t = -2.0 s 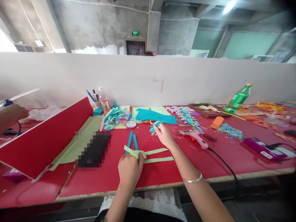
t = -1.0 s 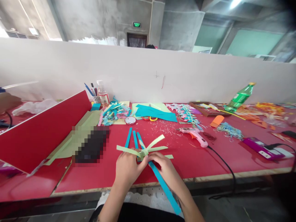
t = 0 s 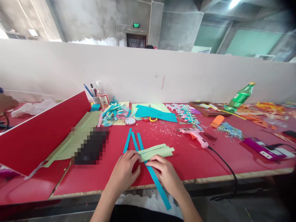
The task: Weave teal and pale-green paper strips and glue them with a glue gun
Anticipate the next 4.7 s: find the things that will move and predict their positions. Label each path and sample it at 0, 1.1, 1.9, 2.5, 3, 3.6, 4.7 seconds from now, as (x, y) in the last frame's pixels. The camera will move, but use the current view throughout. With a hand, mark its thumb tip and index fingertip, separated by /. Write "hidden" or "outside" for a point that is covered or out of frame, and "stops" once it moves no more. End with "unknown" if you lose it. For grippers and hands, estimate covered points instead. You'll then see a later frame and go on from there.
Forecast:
bunch of pale-green paper strips: (154, 152) (153, 153) (153, 153) (148, 153) (151, 149) (149, 147) (154, 153)
left hand: (136, 166)/(142, 164) (138, 167)/(145, 163) (140, 166)/(143, 162) (145, 156)/(142, 152) (142, 157)/(142, 151) (143, 155)/(140, 154) (138, 153)/(139, 151)
right hand: (153, 167)/(143, 166) (164, 155)/(160, 151) (161, 147)/(160, 148) (147, 147)/(148, 152) (151, 153)/(149, 155) (152, 152)/(143, 156) (161, 156)/(158, 155)

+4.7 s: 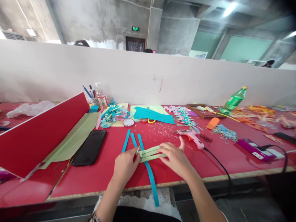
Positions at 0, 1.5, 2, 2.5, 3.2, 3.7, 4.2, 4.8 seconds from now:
teal paper strip: (148, 167) (142, 144) stops
left hand: (137, 154)/(138, 152) (140, 159)/(140, 152) (138, 162)/(142, 154) (137, 160)/(140, 151) (137, 161)/(140, 150) (138, 160)/(142, 154) (139, 161)/(144, 154) (138, 161)/(143, 152)
right hand: (159, 157)/(156, 155) (148, 160)/(147, 159) (148, 160)/(144, 158) (153, 159)/(150, 157) (150, 160)/(145, 151) (148, 162)/(144, 155) (148, 161)/(145, 156) (148, 161)/(144, 153)

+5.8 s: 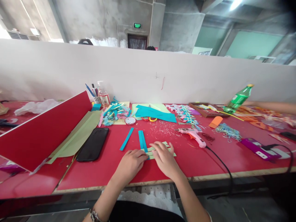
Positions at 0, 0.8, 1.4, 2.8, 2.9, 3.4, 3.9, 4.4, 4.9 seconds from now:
right hand: (155, 151)/(150, 146) (156, 146)/(160, 149) (156, 144)/(161, 149) (156, 146)/(157, 149) (156, 146)/(156, 149) (157, 146)/(156, 150) (157, 147)/(155, 149) (157, 147)/(155, 149) (160, 147)/(156, 149)

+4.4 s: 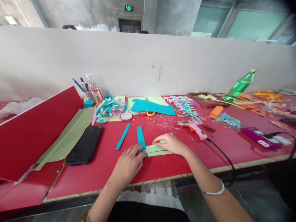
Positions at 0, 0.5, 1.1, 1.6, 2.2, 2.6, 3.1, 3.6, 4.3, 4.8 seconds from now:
left hand: (138, 158)/(145, 156) (139, 158)/(145, 156) (139, 157)/(145, 153) (140, 157)/(143, 148) (138, 161)/(141, 151) (150, 183)/(150, 156) stops
right hand: (156, 144)/(153, 146) (158, 143)/(155, 145) (161, 148)/(155, 142) (149, 164)/(145, 152) (150, 163)/(147, 150) (156, 155)/(152, 147) (153, 153)/(149, 148) (158, 153)/(157, 149) (161, 150)/(159, 144) (157, 152)/(155, 149)

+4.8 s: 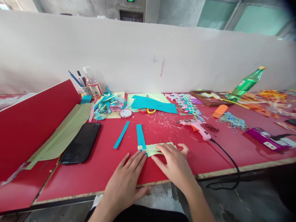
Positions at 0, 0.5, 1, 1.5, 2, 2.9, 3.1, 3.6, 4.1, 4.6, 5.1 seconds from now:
left hand: (149, 186)/(148, 156) (144, 177)/(143, 154) (143, 176)/(144, 159) (142, 176)/(144, 162) (142, 176)/(142, 161) (139, 172)/(145, 160) (145, 174)/(147, 158) stops
right hand: (157, 153)/(155, 150) (157, 152)/(158, 156) (157, 150)/(157, 155) (158, 151)/(158, 154) (155, 155)/(151, 155) (158, 151)/(154, 147) (157, 152)/(152, 149) (148, 152)/(149, 151) (148, 148)/(152, 153) (149, 148)/(154, 154) (149, 150)/(151, 150)

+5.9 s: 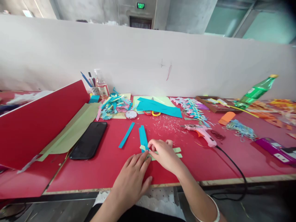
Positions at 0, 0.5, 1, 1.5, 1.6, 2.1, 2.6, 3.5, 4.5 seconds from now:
bunch of pale-green paper strips: (158, 153) (161, 160) (163, 161) (163, 159) (158, 153) (163, 150) (159, 148) (157, 153) (157, 154)
right hand: (152, 149)/(149, 149) (151, 150)/(147, 148) (165, 159)/(159, 154) (163, 156)/(157, 161) (162, 159)/(157, 163) (163, 161)/(155, 151) (167, 147)/(166, 129) (155, 147)/(158, 142) (155, 146)/(151, 147)

